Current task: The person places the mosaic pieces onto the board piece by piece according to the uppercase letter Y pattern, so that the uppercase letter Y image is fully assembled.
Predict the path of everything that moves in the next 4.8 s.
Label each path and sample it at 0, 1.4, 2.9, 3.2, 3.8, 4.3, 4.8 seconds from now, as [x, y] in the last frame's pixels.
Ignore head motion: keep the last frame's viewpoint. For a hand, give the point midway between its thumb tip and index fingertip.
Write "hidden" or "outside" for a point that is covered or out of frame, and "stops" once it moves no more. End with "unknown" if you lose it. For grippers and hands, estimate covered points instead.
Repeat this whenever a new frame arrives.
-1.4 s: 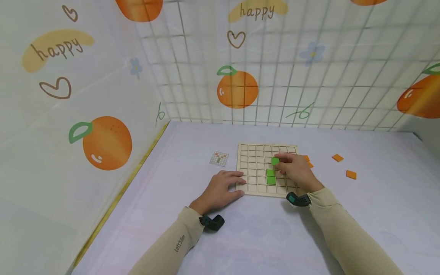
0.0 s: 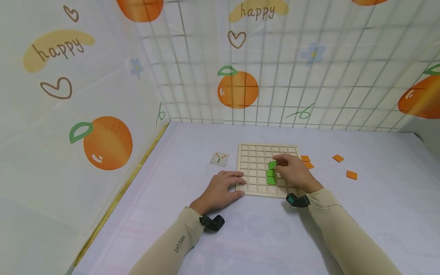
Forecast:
right hand: [272, 163] [269, 164] [285, 159] [306, 158] [345, 157] [358, 165] [353, 173]

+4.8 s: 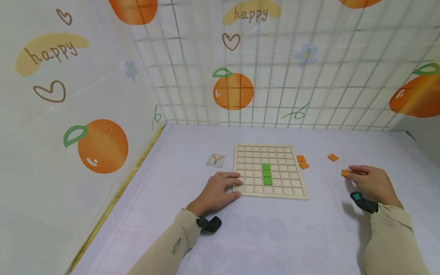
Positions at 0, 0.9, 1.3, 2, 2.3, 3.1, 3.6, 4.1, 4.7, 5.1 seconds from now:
orange square tile: [346, 173] [344, 170] [347, 166] [342, 162] [340, 163] [327, 160] [306, 161] [305, 162] [300, 159] [290, 159]
right hand: [347, 172] [344, 169] [348, 165] [341, 160] [338, 161] [325, 159] [306, 159] [305, 160] [298, 157] [288, 157]

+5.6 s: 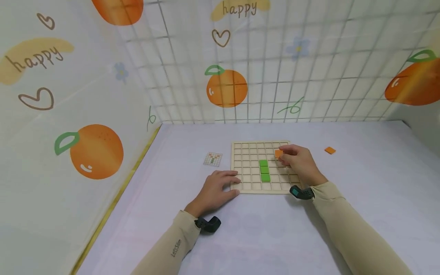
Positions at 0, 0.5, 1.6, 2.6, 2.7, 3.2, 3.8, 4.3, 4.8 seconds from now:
orange square tile: [278, 154] [273, 153] [272, 156] stops
right hand: [278, 152] [273, 151] [271, 154] [270, 154] [270, 154] [271, 155] [272, 154] [280, 147] [300, 147]

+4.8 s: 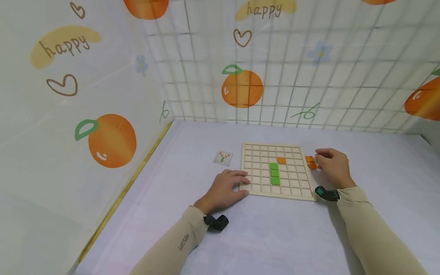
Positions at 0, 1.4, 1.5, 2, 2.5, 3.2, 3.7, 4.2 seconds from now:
right hand: [314, 153] [310, 166] [311, 165] [312, 166] [315, 164] [314, 157] [313, 159] [312, 156]

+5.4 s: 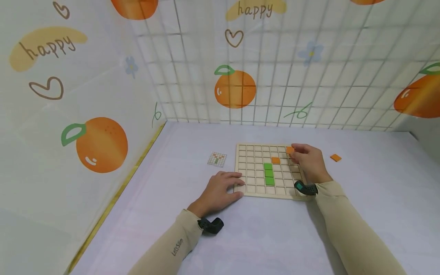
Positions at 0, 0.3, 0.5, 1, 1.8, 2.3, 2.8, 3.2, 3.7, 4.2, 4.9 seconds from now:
right hand: [290, 149] [287, 150] [286, 151] [286, 150] [286, 151] [285, 152] [284, 152] [284, 152] [289, 148] [307, 147] [302, 156]

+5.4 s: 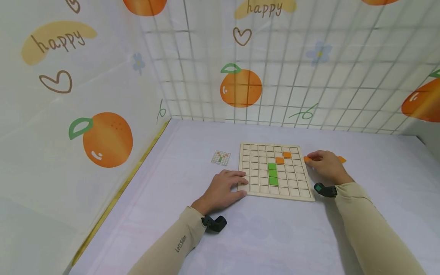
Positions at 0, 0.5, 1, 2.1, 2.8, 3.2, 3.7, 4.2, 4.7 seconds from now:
orange square tile: [307, 160] [309, 159] [315, 153] [301, 147] [279, 149] [271, 151] [268, 154] [264, 156] [263, 157]
right hand: [305, 159] [307, 158] [315, 152] [300, 145] [278, 147] [270, 149] [268, 152] [264, 154] [263, 154]

